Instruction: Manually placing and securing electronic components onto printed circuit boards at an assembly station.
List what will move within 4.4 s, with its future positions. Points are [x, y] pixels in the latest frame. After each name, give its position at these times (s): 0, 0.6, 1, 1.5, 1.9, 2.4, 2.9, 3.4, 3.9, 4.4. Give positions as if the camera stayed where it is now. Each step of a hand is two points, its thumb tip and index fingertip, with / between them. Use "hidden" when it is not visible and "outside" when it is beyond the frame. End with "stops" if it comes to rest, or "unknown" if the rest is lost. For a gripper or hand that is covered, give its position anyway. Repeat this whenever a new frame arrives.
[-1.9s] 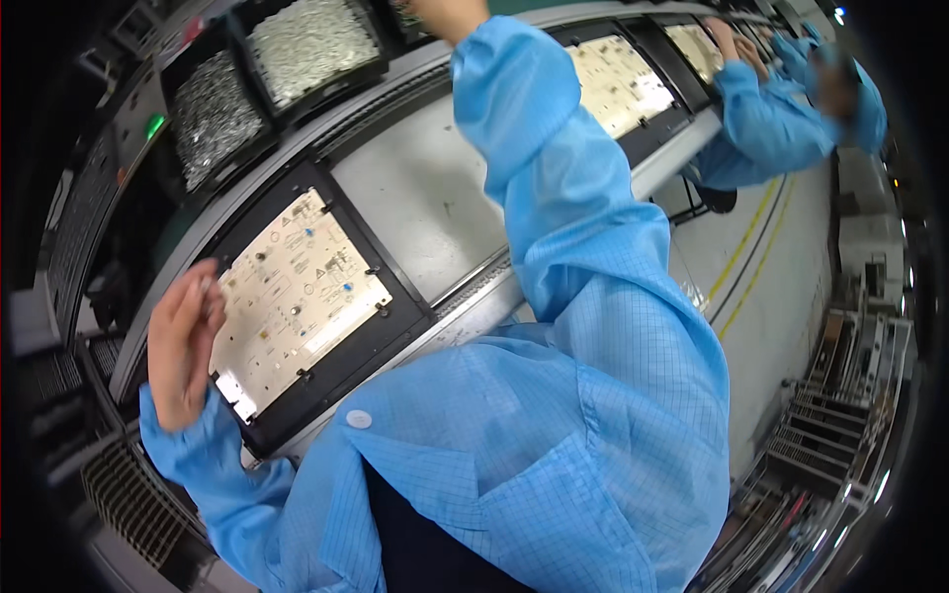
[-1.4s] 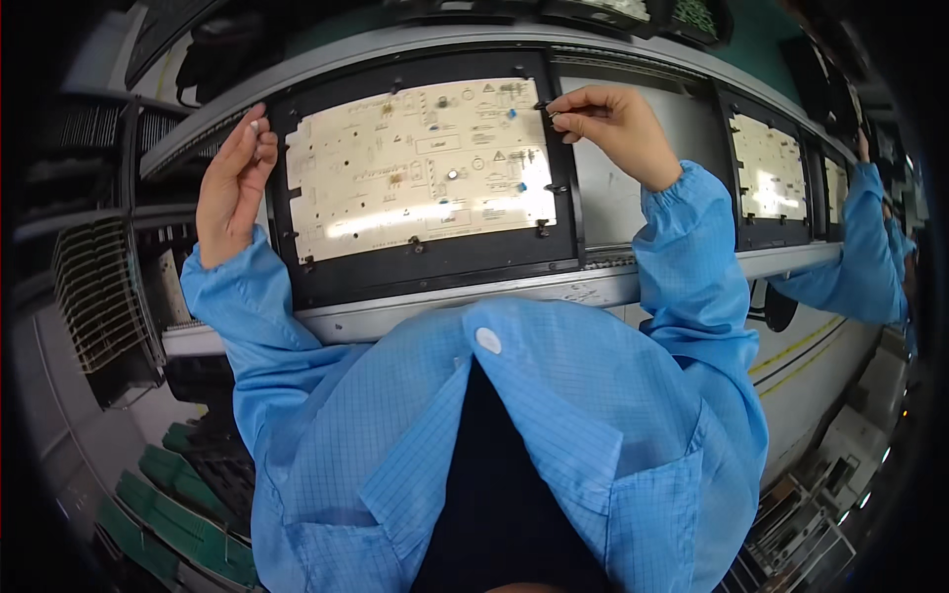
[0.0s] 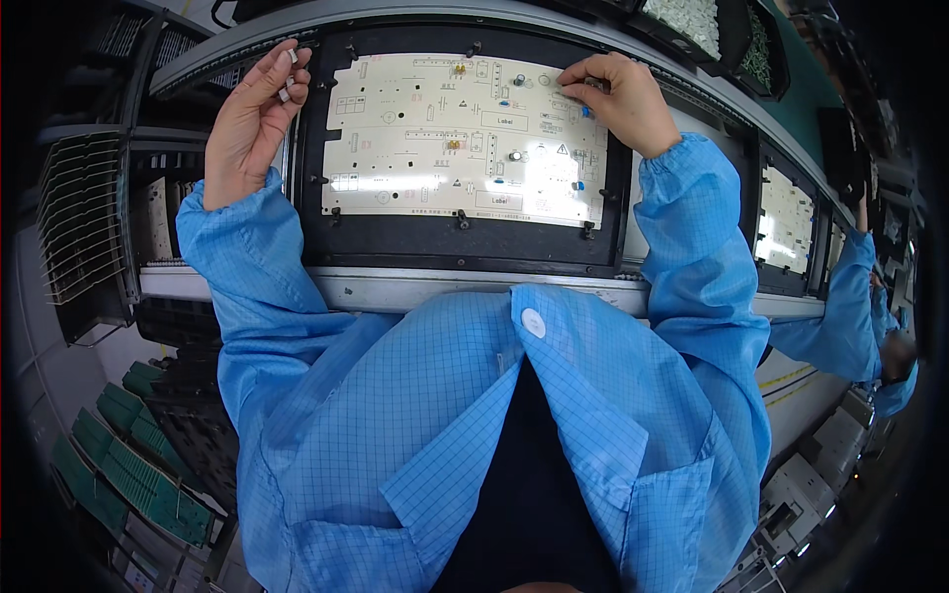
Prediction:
small white connectors: [288, 71] [289, 75] [291, 73] [341, 65] [500, 85] [486, 88] [492, 94] hidden hidden hidden
small green component: hidden hidden hidden hidden hidden [667, 132] [671, 131] [676, 129] [648, 130] [620, 135]
left hand: [276, 60]/[293, 45] [279, 60]/[295, 47] [284, 60]/[297, 46] [339, 68]/[341, 51] [502, 95]/[493, 76] [485, 94]/[478, 81] [491, 98]/[487, 83] [482, 114]/[495, 84] [466, 95]/[491, 76] [489, 104]/[499, 86]
right hand: [571, 88]/[566, 76] [567, 93]/[562, 84] [567, 96]/[560, 84] [643, 124]/[631, 120] [653, 140]/[640, 122] [682, 131]/[661, 125] [705, 135]/[677, 129] [682, 133]/[672, 118] [655, 138]/[650, 119] [629, 139]/[622, 122]

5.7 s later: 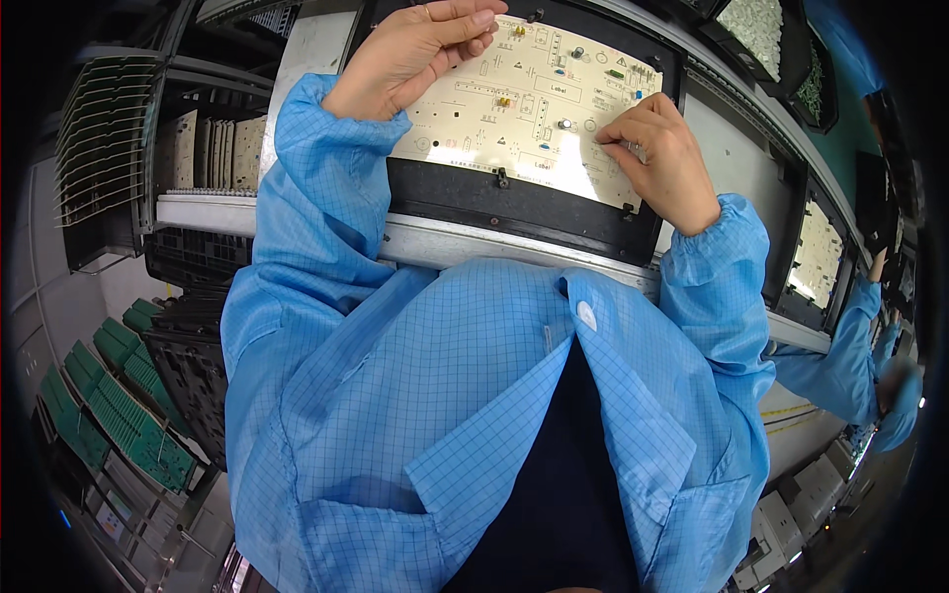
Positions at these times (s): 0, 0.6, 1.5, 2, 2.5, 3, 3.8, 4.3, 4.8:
black carrier holding a cream circuit board: [526, 110] [526, 110] [526, 110] [526, 110] [526, 110] [526, 110] [526, 110] [526, 110] [550, 107]
small white connectors: [491, 25] [515, 74] [542, 137] [545, 133] [550, 135] [553, 160] [557, 205] [732, 39] hidden
small green component: [601, 141] [617, 150] stops
left hand: [470, 19]/[493, 12] [513, 56]/[524, 55] [538, 145]/[537, 129] [540, 144]/[538, 127] [540, 144]/[543, 133] [545, 153]/[557, 131] [545, 189]/[562, 159] [734, 55]/[728, 34] outside
right hand: [615, 147]/[607, 133] [640, 148]/[632, 122] [723, 170]/[722, 149] [723, 170]/[724, 154] [721, 173]/[720, 153] [723, 172]/[720, 153] [718, 167]/[717, 150] [712, 162]/[711, 149] [671, 178]/[703, 138]

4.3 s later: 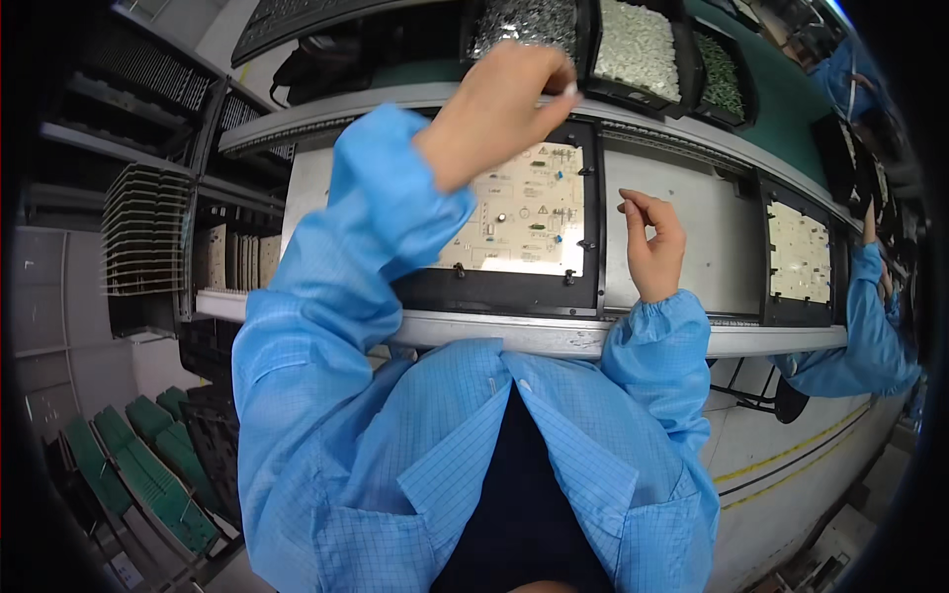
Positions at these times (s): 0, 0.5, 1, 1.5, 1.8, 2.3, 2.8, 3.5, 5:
black carrier holding a cream circuit board: [474, 208] [479, 205] [477, 209] [458, 203] [447, 195] [496, 196] [724, 235] stops
black carrier tray with cutouts: hidden hidden hidden hidden hidden hidden hidden [241, 444] [334, 264]
left hand: [579, 103]/[571, 87] [414, 73]/[446, 46] [288, 219]/[300, 190] [275, 223]/[286, 206] [277, 224]/[286, 211] [278, 213]/[291, 200] [290, 216]/[297, 197] [276, 533]/[284, 539] [240, 385]/[235, 325]
right hand: [631, 205]/[627, 193] [603, 234]/[621, 187] [619, 238]/[647, 189] [471, 219]/[498, 169] [395, 249]/[397, 188] [428, 241]/[435, 185] [510, 231]/[532, 194] [395, 232]/[369, 217] [481, 227]/[465, 214]

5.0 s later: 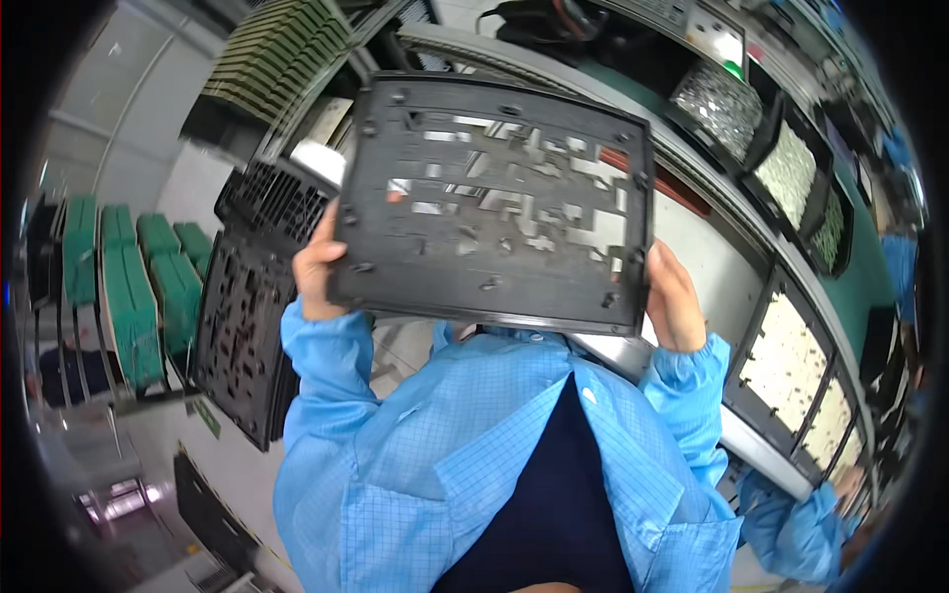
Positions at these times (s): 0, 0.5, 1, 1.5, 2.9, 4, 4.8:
black carrier tray with cutouts: [497, 200] [579, 208] [581, 200] [577, 207] stops
cream circuit board: hidden hidden hidden [236, 94] [588, 180] [569, 195] [576, 203]
left hand: [338, 251]/[359, 191] [482, 134]/[494, 147] [475, 125]/[472, 125] [255, 104]/[221, 106] [507, 87]/[523, 66] [511, 129]/[517, 99] [538, 96]/[538, 80]
right hand: [652, 252]/[631, 232] [661, 307]/[673, 274] [671, 297]/[679, 274] [708, 282]/[696, 266] [704, 221]/[734, 182] [703, 221]/[712, 197] [697, 212]/[704, 199]

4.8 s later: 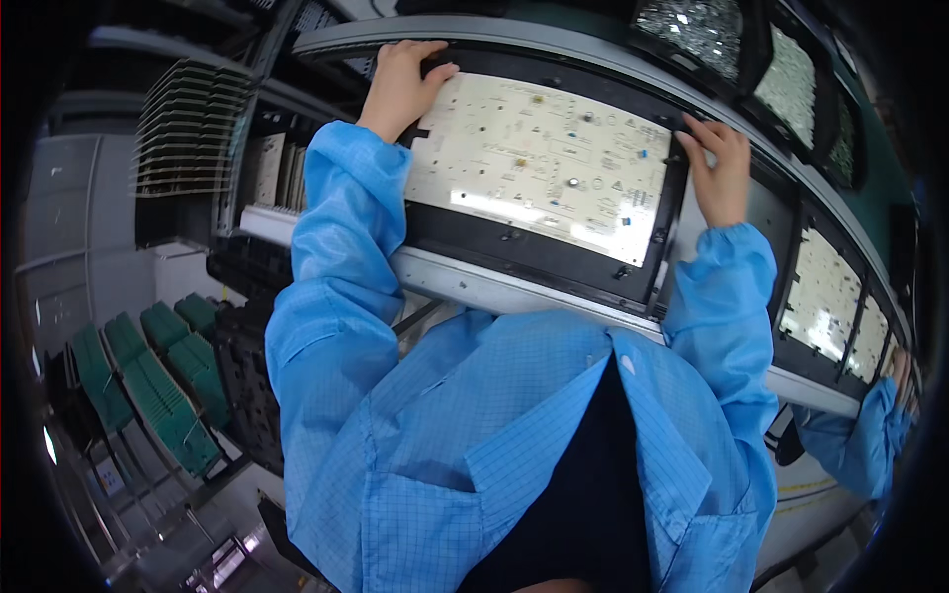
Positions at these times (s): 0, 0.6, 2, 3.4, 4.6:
left hand: [450, 64]/[444, 46] [438, 66]/[445, 52] [408, 172]/[411, 156] [455, 192]/[462, 164] [689, 26]/[690, 21]
right hand: [680, 138]/[683, 120] [660, 111]/[668, 97] [536, 257]/[535, 225] [665, 245]/[676, 225] [709, 245]/[706, 226]

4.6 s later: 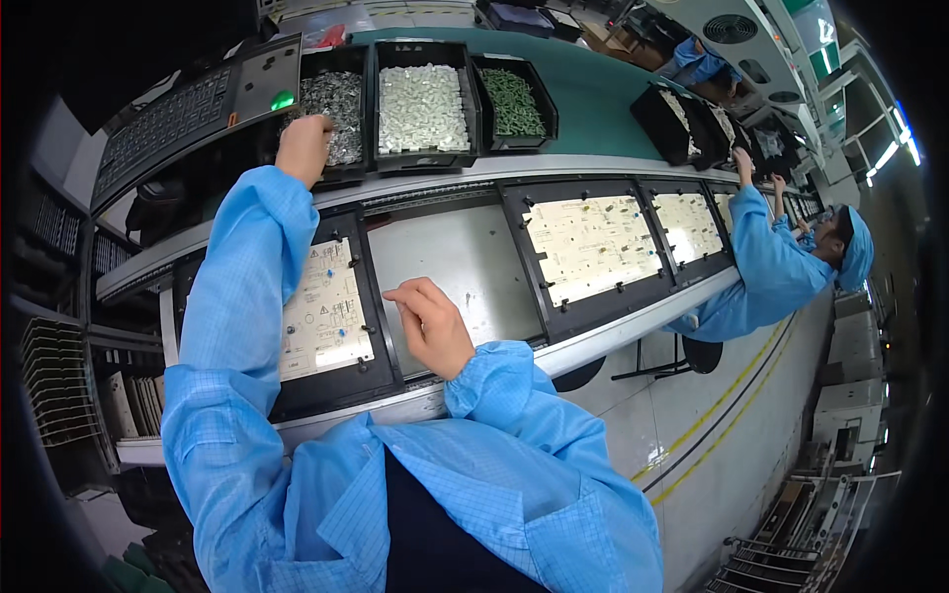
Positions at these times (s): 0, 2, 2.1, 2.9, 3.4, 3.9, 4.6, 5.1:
small metal terminals: [326, 130] [305, 273] [306, 269] [323, 262] [318, 244] [321, 247] [319, 258] [307, 252]
left hand: [327, 133]/[328, 127] [301, 275]/[303, 268] [302, 271]/[305, 265] [318, 265]/[322, 258] [314, 244]/[316, 237] [317, 249]/[317, 244] [314, 258]/[312, 248] [316, 258]/[320, 251]
right hand: [408, 306]/[392, 295] [350, 273]/[350, 270] [357, 266]/[356, 263] [390, 249]/[388, 248] [395, 231]/[392, 229] [397, 228]/[395, 224] [384, 243]/[382, 235] [354, 229]/[362, 201]

